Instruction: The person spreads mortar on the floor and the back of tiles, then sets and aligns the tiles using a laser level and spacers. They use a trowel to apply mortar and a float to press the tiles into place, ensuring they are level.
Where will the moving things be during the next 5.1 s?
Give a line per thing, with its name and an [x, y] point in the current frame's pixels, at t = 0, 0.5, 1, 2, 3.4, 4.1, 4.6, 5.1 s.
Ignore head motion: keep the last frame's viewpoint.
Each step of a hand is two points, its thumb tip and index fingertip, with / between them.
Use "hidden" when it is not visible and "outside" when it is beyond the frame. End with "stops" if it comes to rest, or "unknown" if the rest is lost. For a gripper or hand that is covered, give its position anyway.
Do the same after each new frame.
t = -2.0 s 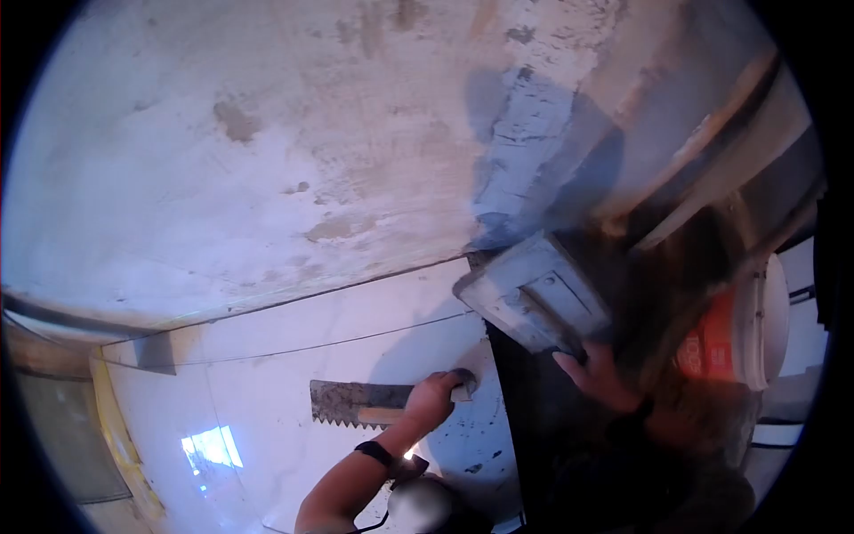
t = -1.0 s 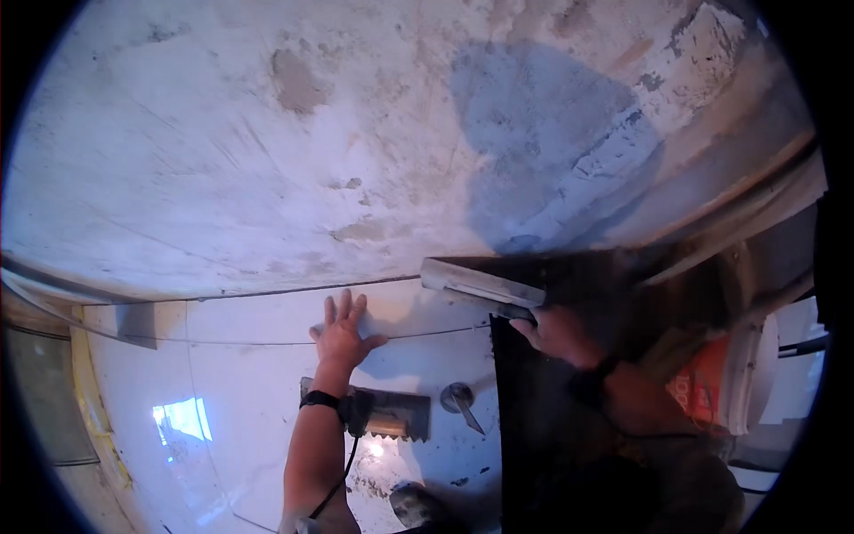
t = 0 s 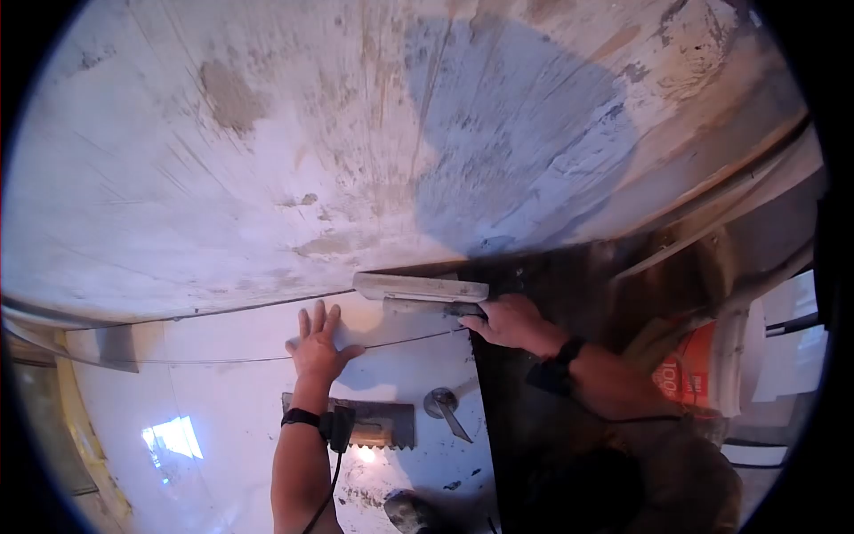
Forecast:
rectangular grey float with handle: [420, 291] [474, 330] [552, 385] [523, 327] [556, 424] outside outside outside
left hand: [359, 355]/[335, 310] [360, 355]/[336, 306] [328, 362]/[322, 340] [342, 391]/[334, 372] unknown
right hand: [467, 322]/[483, 313] [534, 376]/[539, 374] [581, 431]/[583, 431] [557, 380]/[559, 386] [631, 474]/[633, 444] unknown

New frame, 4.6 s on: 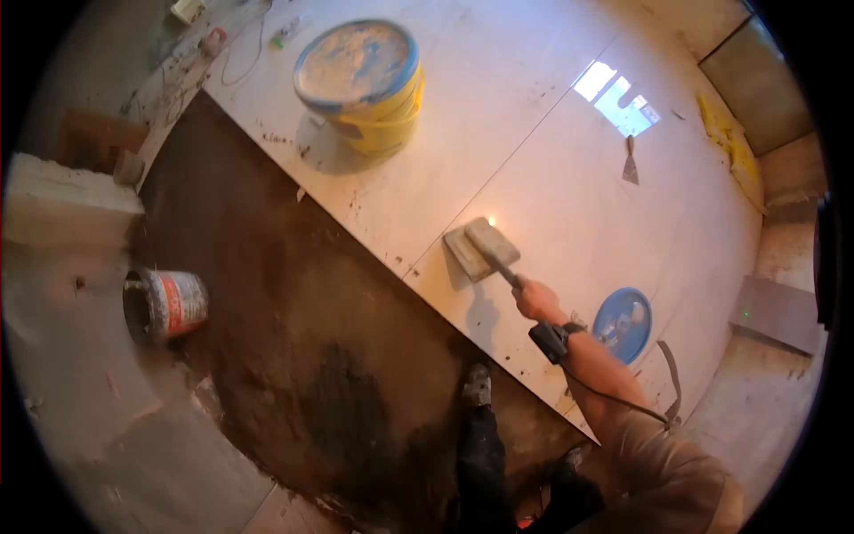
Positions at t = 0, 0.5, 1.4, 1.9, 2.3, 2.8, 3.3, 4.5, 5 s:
right hand: [517, 295]/[520, 287] [553, 349]/[552, 343] unknown

